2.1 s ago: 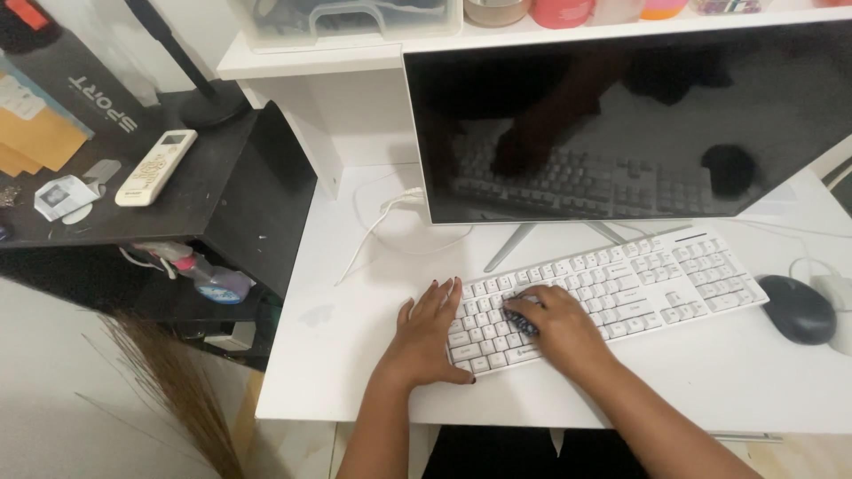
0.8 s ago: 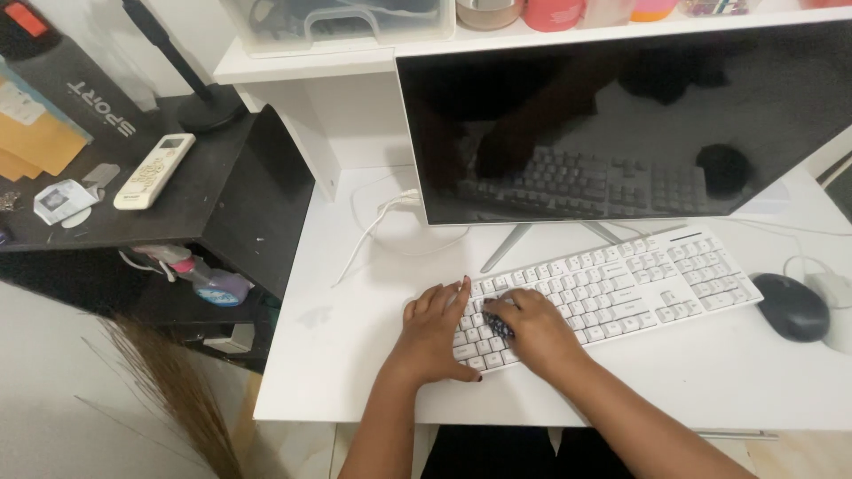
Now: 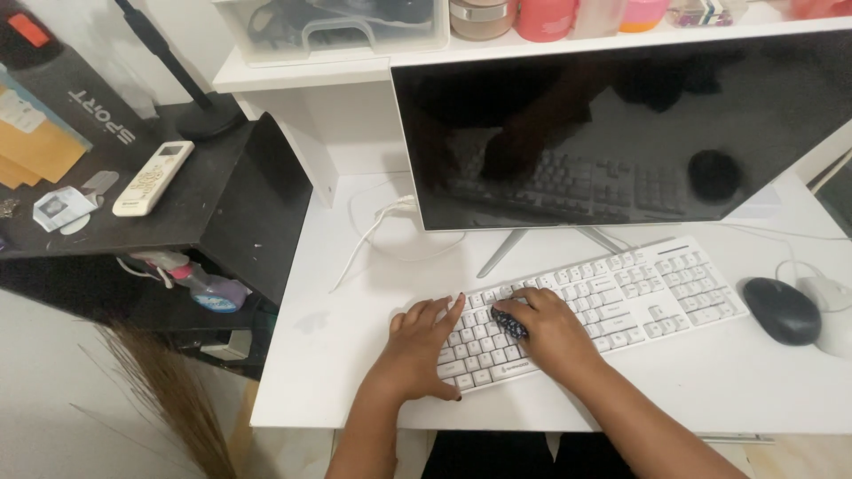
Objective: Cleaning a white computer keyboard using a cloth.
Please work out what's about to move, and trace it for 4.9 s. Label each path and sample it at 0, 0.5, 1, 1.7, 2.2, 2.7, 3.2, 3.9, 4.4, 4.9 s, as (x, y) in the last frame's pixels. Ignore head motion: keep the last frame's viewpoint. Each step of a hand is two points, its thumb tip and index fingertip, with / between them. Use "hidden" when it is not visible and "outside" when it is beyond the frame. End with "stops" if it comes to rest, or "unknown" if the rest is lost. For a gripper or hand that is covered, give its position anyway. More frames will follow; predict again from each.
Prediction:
dark patterned cloth: (510, 321) (493, 348) (501, 330) (504, 372) (515, 378) (514, 371) (517, 345) (523, 309) (541, 315) (527, 329)
left hand: (452, 402)/(460, 299) (454, 401)/(456, 295) (466, 401)/(455, 303) (476, 395)/(464, 296) (474, 398)/(465, 294) (479, 397)/(471, 291) (481, 400)/(474, 295) (483, 399)/(478, 295) (483, 400)/(477, 296) (498, 398)/(488, 292)
right hand: (528, 334)/(499, 304) (502, 354)/(479, 333) (513, 342)/(490, 315) (508, 382)/(490, 363) (519, 388)/(503, 371) (513, 379)/(498, 359) (523, 356)/(507, 331) (533, 325)/(518, 292) (550, 330)/(534, 298) (536, 346)/(515, 313)

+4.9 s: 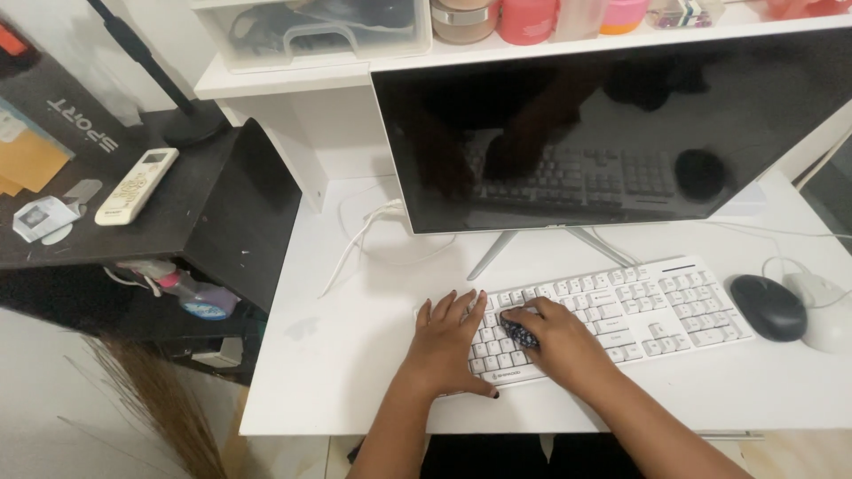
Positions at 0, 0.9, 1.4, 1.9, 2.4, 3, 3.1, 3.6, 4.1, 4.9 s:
dark patterned cloth: (520, 331) (536, 306) (522, 359) (551, 322) (528, 371) (522, 349) (521, 332) (565, 311) (548, 352) (527, 351)
left hand: (492, 401)/(480, 295) (494, 401)/(482, 296) (495, 400)/(480, 296) (496, 393)/(485, 299) (494, 401)/(482, 298) (493, 401)/(484, 301) (494, 402)/(483, 302) (523, 395)/(515, 291) (523, 393)/(511, 288) (498, 402)/(483, 288)
right hand: (529, 348)/(508, 315) (541, 321)/(534, 290) (530, 376)/(513, 346) (562, 342)/(550, 312) (529, 384)/(518, 361) (527, 364)/(512, 333) (523, 345)/(515, 316) (565, 328)/(558, 293) (549, 368)/(544, 342) (528, 362)/(522, 345)

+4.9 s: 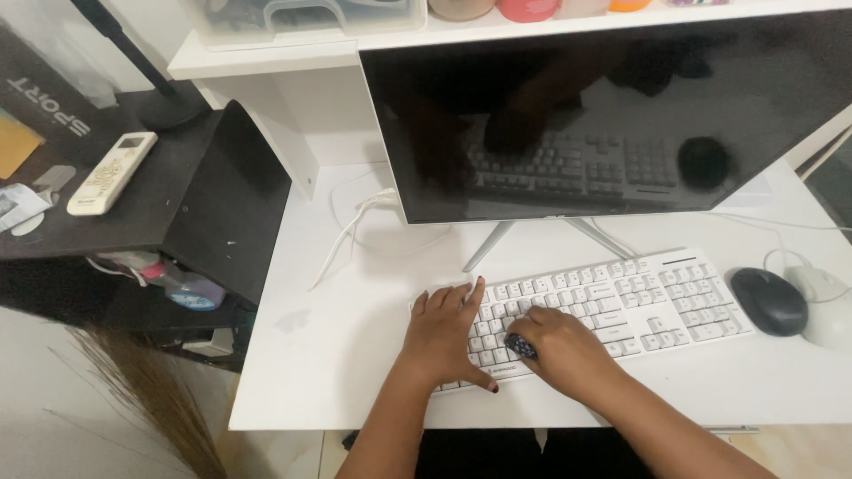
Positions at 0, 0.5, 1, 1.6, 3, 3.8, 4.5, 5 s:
dark patterned cloth: (522, 345) (514, 337) (518, 299) (540, 318) (514, 355) (542, 331) (557, 336) (550, 309)
left hand: (492, 397)/(478, 279) (495, 387)/(479, 284) (497, 388)/(480, 286) (498, 386)/(483, 289) (510, 397)/(503, 288) (508, 399)/(503, 291) (520, 398)/(508, 286) (519, 395)/(508, 287)
right hand: (523, 356)/(518, 338) (522, 351)/(508, 326) (526, 313)/(515, 285) (551, 330)/(538, 302) (522, 369)/(508, 341) (542, 339)/(538, 314) (561, 350)/(556, 321) (558, 328)/(553, 298)

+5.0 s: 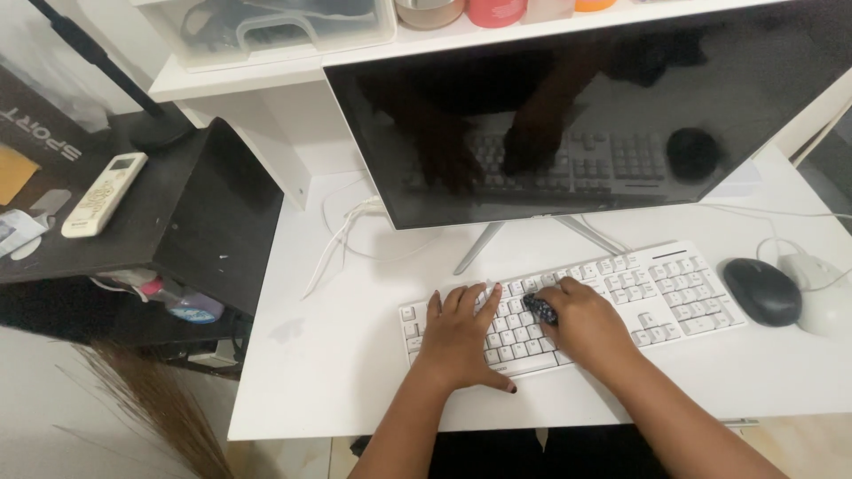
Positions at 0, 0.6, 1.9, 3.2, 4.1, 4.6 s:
dark patterned cloth: (541, 307) (552, 323) (550, 288) (565, 317) (576, 284) (603, 277)
left hand: (511, 395)/(497, 287) (510, 395)/(497, 286) (530, 377)/(515, 284) (528, 378)/(515, 286) (541, 383)/(527, 283) (544, 374)/(532, 286)
right hand: (549, 327)/(543, 296) (555, 335)/(552, 307) (556, 306)/(552, 278) (570, 335)/(566, 306) (582, 304)/(576, 270) (610, 296)/(601, 270)

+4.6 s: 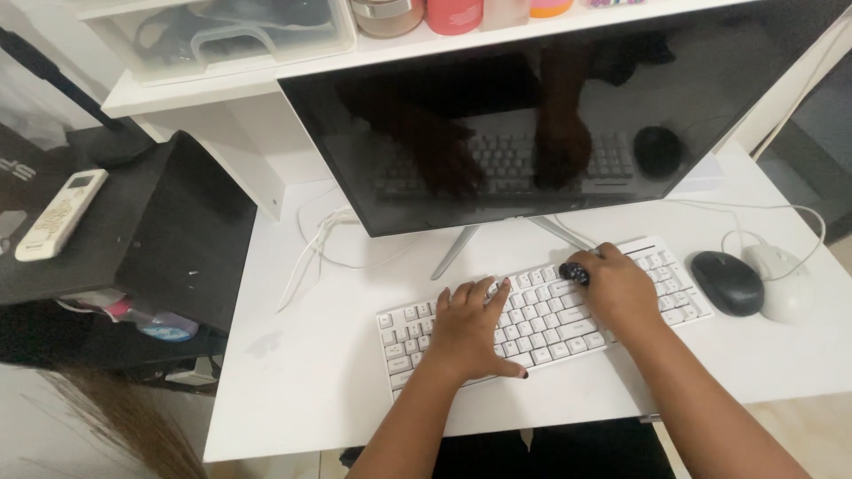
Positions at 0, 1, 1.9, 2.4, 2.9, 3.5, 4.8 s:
dark patterned cloth: (575, 273) (609, 261) (546, 332) (583, 320) (571, 345) (567, 352) (588, 301)
left hand: (520, 372)/(506, 285) (519, 374)/(505, 285) (521, 373)/(506, 284) (524, 377)/(505, 279) (525, 377)/(504, 280) (526, 376)/(506, 281) (546, 370)/(530, 280)
right hand: (583, 291)/(573, 266) (625, 276)/(607, 250) (562, 340)/(534, 326) (592, 325)/(574, 310) (573, 352)/(557, 340) (574, 360)/(557, 348) (604, 311)/(591, 289)

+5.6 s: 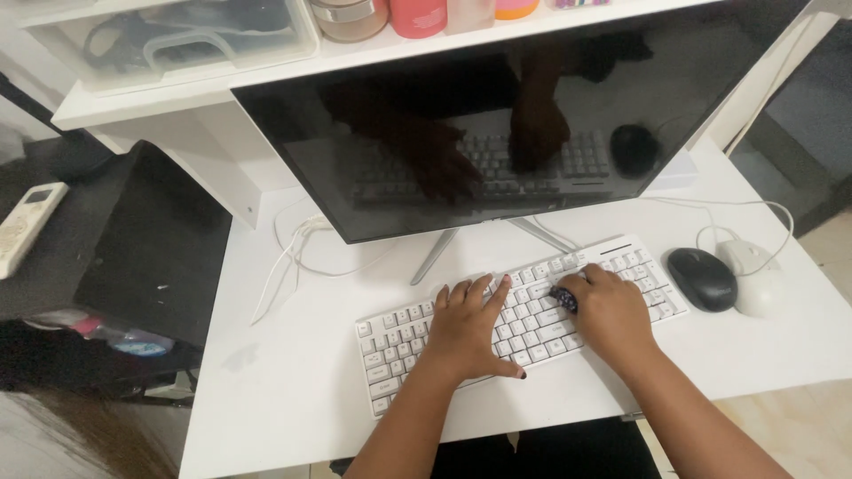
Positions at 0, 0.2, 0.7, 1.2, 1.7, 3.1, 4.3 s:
dark patterned cloth: (564, 298) (583, 323) (575, 275) (600, 312) (590, 315) (602, 274) (586, 285)
left hand: (518, 372)/(505, 281) (518, 371)/(505, 281) (512, 383)/(501, 288) (496, 383)/(471, 311) (470, 396)/(440, 313) (489, 391)/(460, 308) (339, 363)/(341, 310)
right hand: (573, 313)/(565, 286) (591, 341)/(582, 314) (584, 282)/(574, 261) (605, 327)/(596, 300) (592, 328)/(584, 307) (611, 292)/(598, 260) (594, 303)/(581, 270)

